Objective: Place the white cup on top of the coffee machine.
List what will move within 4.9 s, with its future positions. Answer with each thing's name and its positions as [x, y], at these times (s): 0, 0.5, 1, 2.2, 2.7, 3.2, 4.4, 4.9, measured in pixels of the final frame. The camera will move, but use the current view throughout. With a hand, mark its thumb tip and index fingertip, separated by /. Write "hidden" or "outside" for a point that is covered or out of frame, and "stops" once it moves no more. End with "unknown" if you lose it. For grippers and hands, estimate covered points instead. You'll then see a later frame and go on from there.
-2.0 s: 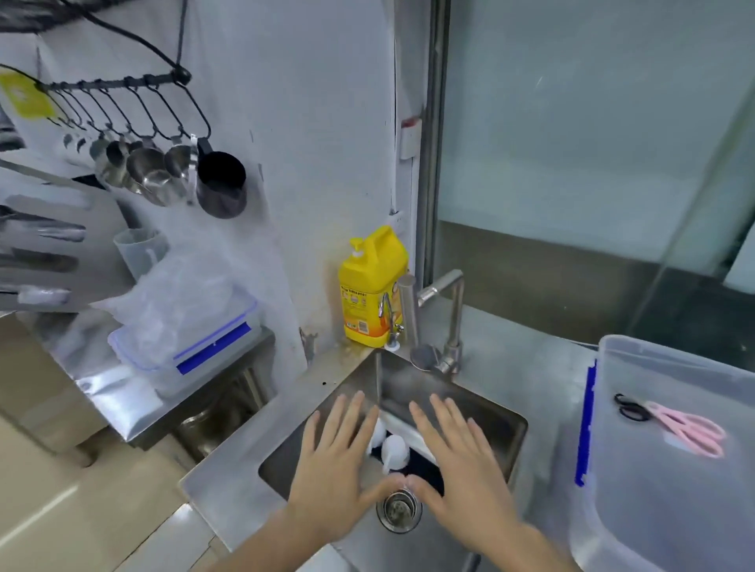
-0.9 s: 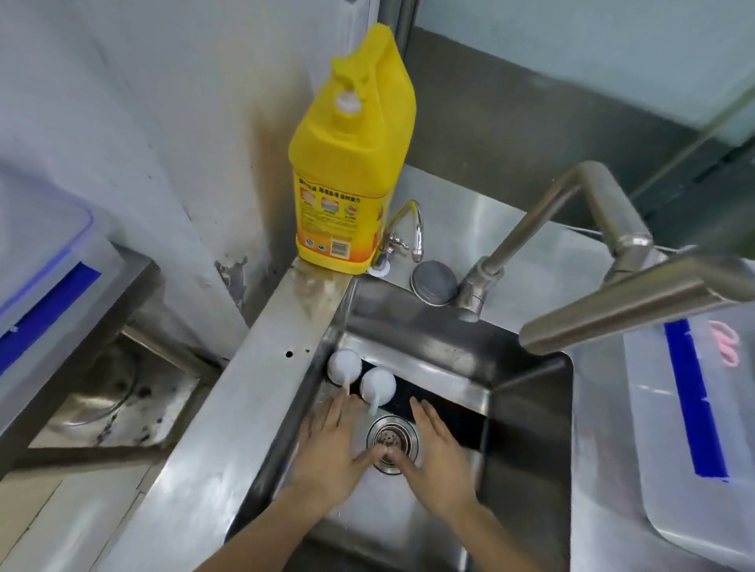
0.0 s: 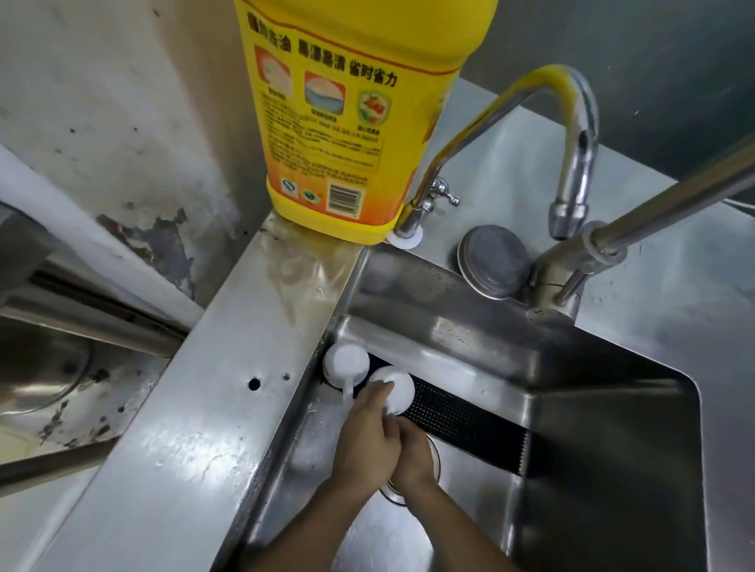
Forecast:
white cup with black logo: [393, 389] [401, 402] [415, 422] [438, 475] [475, 547] outside hidden hidden
left hand: [382, 413]/[391, 381] [395, 414]/[397, 382] [404, 413]/[408, 390] [449, 498]/[441, 451] outside outside unknown
right hand: [392, 431]/[382, 444] [406, 436]/[399, 451] [422, 465]/[410, 467] [484, 536]/[489, 569] outside outside unknown

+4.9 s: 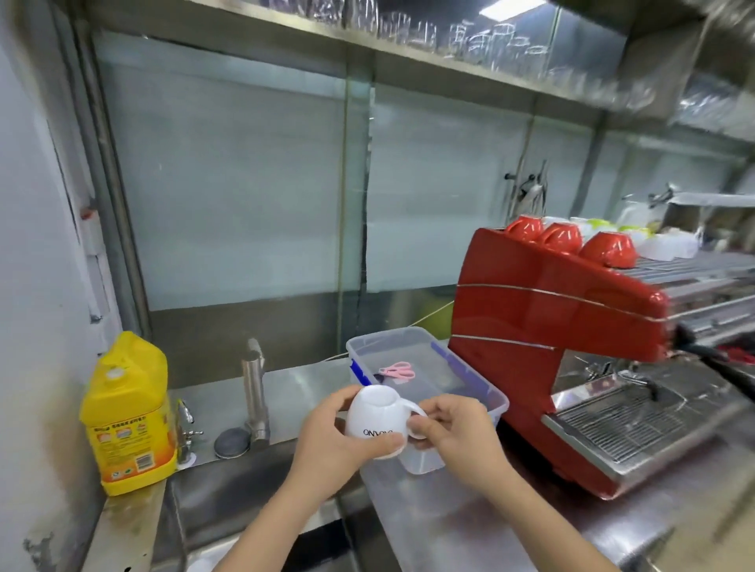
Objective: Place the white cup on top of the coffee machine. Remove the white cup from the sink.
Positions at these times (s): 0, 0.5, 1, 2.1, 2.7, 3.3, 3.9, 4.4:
white cup with black logo: [377, 420] [585, 362] [724, 327] outside [734, 253] [656, 196] [624, 234] [619, 242]
left hand: [401, 446]/[377, 394] [617, 389]/[586, 343] outside/[727, 304] outside outside/[732, 241] [683, 203]/[654, 191] [649, 241]/[610, 228] [637, 250]/[607, 235]
right hand: [412, 421]/[409, 425] [625, 370]/[623, 371] outside outside [752, 253]/[749, 256] [671, 196]/[673, 200] [634, 233]/[636, 229] [630, 243]/[625, 238]

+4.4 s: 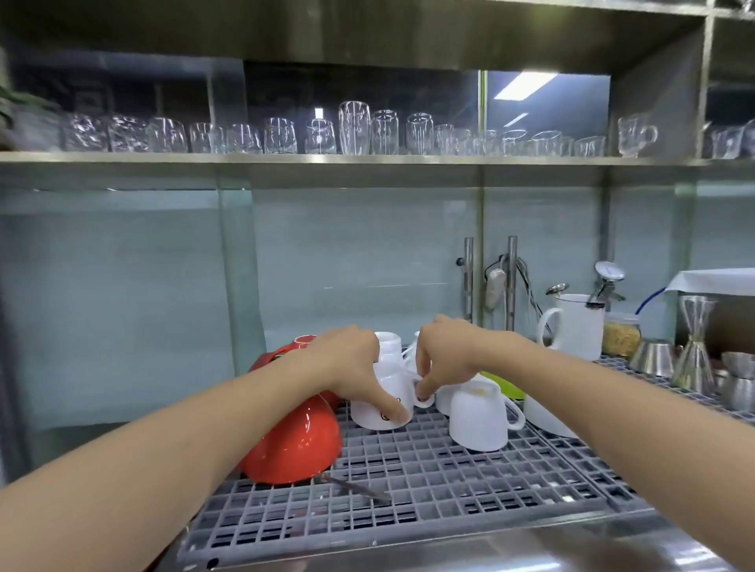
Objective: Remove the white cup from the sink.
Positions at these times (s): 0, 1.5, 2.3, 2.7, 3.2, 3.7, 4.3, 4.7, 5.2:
left hand: [405, 417]/[363, 381] outside outside outside outside outside outside outside outside
right hand: [410, 398]/[421, 383] outside outside outside outside outside outside outside outside

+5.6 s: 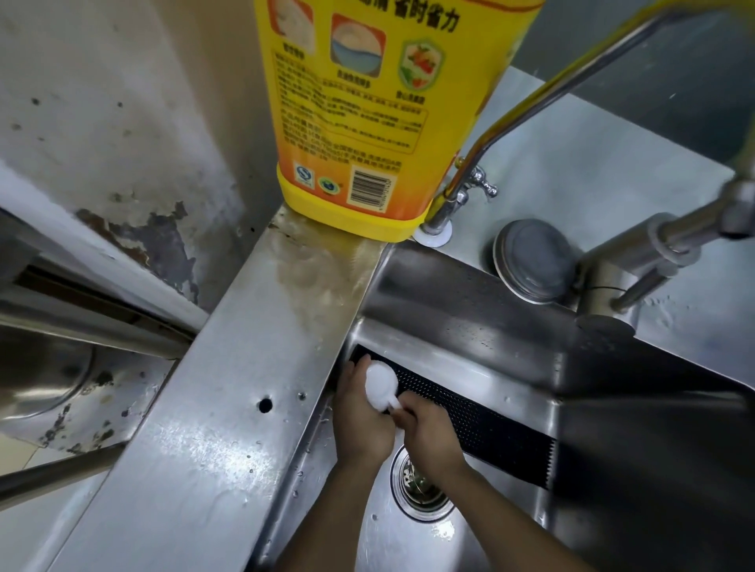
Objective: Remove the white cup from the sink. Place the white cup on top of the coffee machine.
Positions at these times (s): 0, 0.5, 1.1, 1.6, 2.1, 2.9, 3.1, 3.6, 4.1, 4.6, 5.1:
white cup with black logo: [380, 384] [396, 409] [434, 478] outside outside hidden hidden hidden hidden hidden hidden
left hand: [382, 414]/[370, 360] [414, 443]/[388, 379] [483, 561]/[450, 455] outside unknown
right hand: [395, 409]/[403, 424] [424, 434]/[421, 450] [485, 525]/[490, 556] outside unknown

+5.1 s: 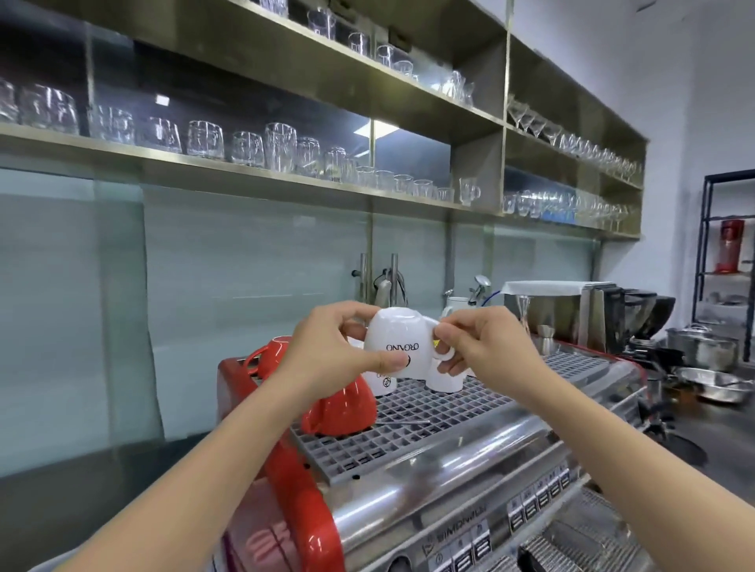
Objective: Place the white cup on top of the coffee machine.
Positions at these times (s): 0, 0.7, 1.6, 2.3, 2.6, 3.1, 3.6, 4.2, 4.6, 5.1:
white cup with black logo: [399, 343] [411, 374] [408, 389] stops
left hand: [409, 362]/[393, 319] [433, 388]/[399, 356] [440, 399]/[398, 382] [439, 398]/[397, 381] [445, 360]/[401, 345] [436, 327]/[410, 323] [408, 307]/[411, 308] [398, 326]/[402, 332] [402, 324]/[397, 339] [406, 318]/[394, 344]
right hand: [440, 326]/[436, 346] [428, 353]/[455, 368] [425, 364]/[421, 373] [432, 362]/[425, 372] [457, 332]/[448, 332] [450, 315]/[443, 318] [414, 312]/[405, 315] [430, 326]/[404, 330] [427, 332]/[408, 339] [429, 333]/[409, 340]

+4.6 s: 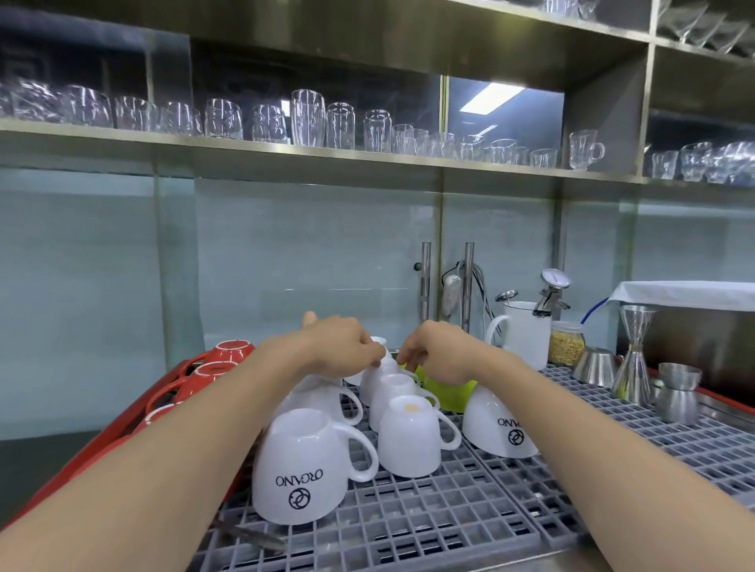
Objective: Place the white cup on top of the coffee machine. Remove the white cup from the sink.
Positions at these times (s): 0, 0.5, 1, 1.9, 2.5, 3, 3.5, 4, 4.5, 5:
small white espresso cup: [380, 376] [380, 376] [386, 369] [388, 369] [395, 370] [393, 370] [391, 369] [386, 370] [386, 372] [393, 371]
left hand: [378, 340]/[377, 363] [384, 332]/[367, 369] [393, 327]/[378, 369] [387, 344]/[395, 366] [384, 369]/[369, 389] [382, 373]/[360, 386] [367, 373]/[375, 382] [334, 363]/[381, 379] [332, 368]/[370, 381] [381, 382]/[384, 369]
right hand: [428, 356]/[399, 363] [430, 358]/[401, 365] [433, 360]/[403, 366] [431, 357]/[397, 363] [418, 371]/[385, 362] [404, 376]/[404, 362] [404, 367]/[401, 365] [398, 368]/[395, 369] [411, 358]/[389, 364] [412, 375]/[405, 371]

